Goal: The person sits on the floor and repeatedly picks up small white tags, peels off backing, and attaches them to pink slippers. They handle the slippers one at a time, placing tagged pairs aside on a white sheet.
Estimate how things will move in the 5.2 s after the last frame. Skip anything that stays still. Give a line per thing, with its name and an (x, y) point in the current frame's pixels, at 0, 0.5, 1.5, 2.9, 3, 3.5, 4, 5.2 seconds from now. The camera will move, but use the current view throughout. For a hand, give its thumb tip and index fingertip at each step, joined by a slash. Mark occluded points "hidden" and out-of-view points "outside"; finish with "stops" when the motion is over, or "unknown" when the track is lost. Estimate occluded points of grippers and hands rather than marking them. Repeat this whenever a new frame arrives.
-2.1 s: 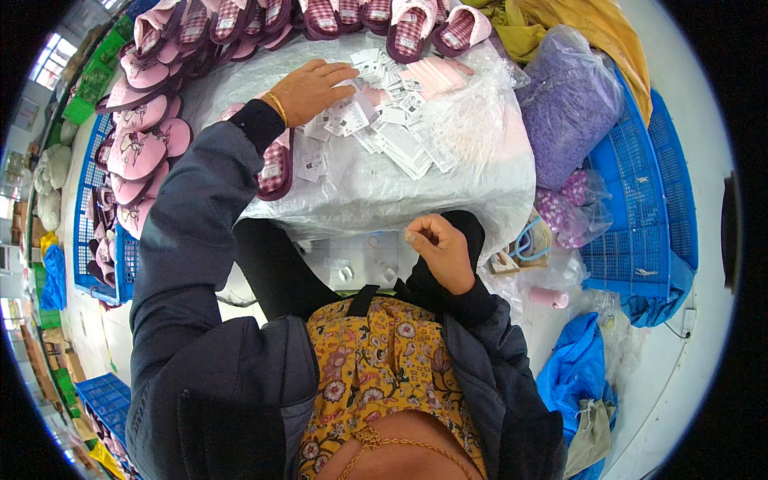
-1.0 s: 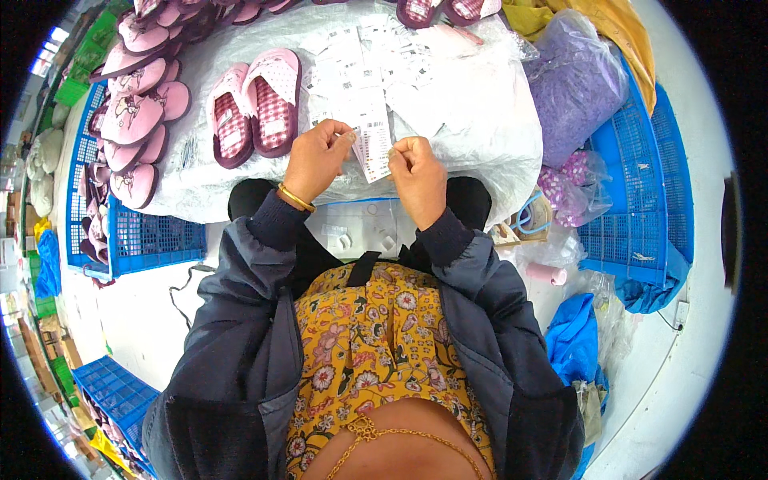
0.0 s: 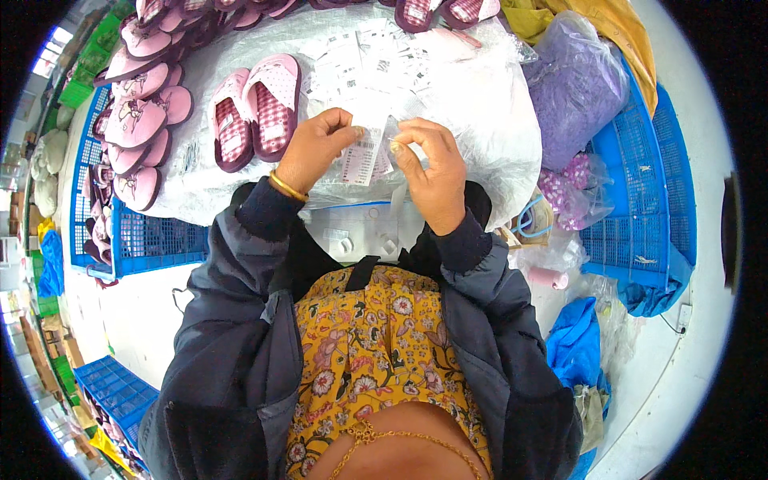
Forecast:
long white barcode tag: (384, 148) (367, 181) (360, 177) (355, 228) (367, 224) (385, 230) (383, 218) (368, 206)
white paper tag: hidden hidden hidden hidden hidden (399, 105) (379, 84) (380, 169)
thin tag string: (394, 142) (370, 176) (376, 168) (376, 209) (375, 210) (393, 201) (392, 191) (392, 164)
left hand: (362, 133)/(356, 137) (362, 181)/(363, 169) (358, 172)/(353, 171) (348, 158)/(347, 154) (349, 130)/(348, 122) (395, 94)/(375, 93) (362, 76)/(356, 77) (374, 158)/(378, 158)
right hand: (398, 150)/(404, 143) (377, 181)/(379, 169) (375, 175)/(380, 155) (378, 211)/(381, 204) (377, 217)/(381, 210) (396, 210)/(400, 206) (396, 203)/(397, 199) (388, 171)/(395, 157)

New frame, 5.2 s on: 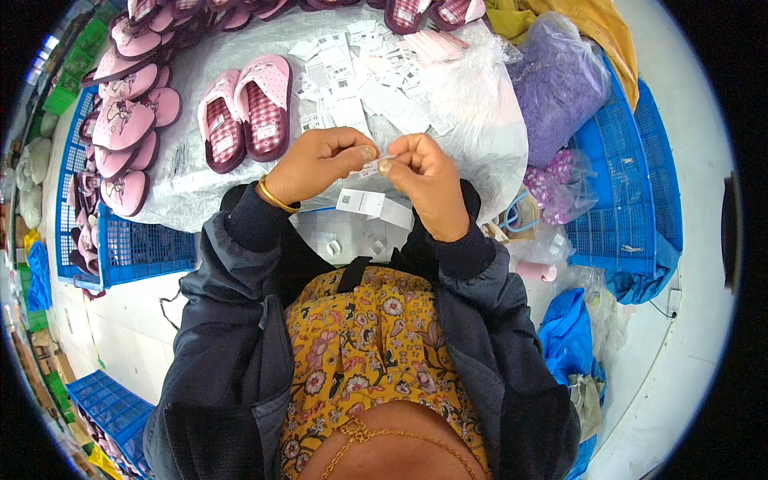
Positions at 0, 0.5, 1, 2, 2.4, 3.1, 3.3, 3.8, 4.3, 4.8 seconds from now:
pair of pink slippers with plaid insoles: (245, 112) (245, 112) (245, 112) (245, 112) (245, 112) (245, 112) (245, 112) (245, 112) (248, 115) (275, 129)
long white barcode tag: (364, 203) (358, 216) (380, 237) (383, 213) (350, 210) (365, 216) (355, 215) (336, 222) (306, 233) (273, 224)
white paper tag: (374, 166) (376, 191) (375, 215) (381, 199) (351, 199) (361, 208) (357, 208) (346, 213) (302, 226) (301, 193)
small white QR code tag: hidden hidden hidden (359, 128) (362, 133) (356, 168) (352, 177) (341, 182) (314, 229) (276, 216)
thin tag string: (386, 161) (386, 181) (376, 182) (371, 146) (369, 147) (367, 166) (357, 180) (345, 181) (320, 217) (282, 114)
left hand: (369, 155)/(372, 156) (380, 171)/(378, 174) (311, 133)/(306, 119) (341, 123)/(347, 123) (345, 131)/(350, 130) (343, 168)/(346, 163) (346, 172)/(347, 177) (337, 180)/(333, 178) (233, 106)/(251, 95) (264, 116)/(276, 105)
right hand: (383, 167)/(388, 154) (388, 186)/(396, 168) (376, 182)/(377, 178) (372, 151)/(375, 129) (370, 155)/(372, 139) (369, 170)/(369, 161) (359, 185)/(361, 177) (347, 186)/(346, 179) (326, 219)/(324, 215) (285, 126)/(286, 125)

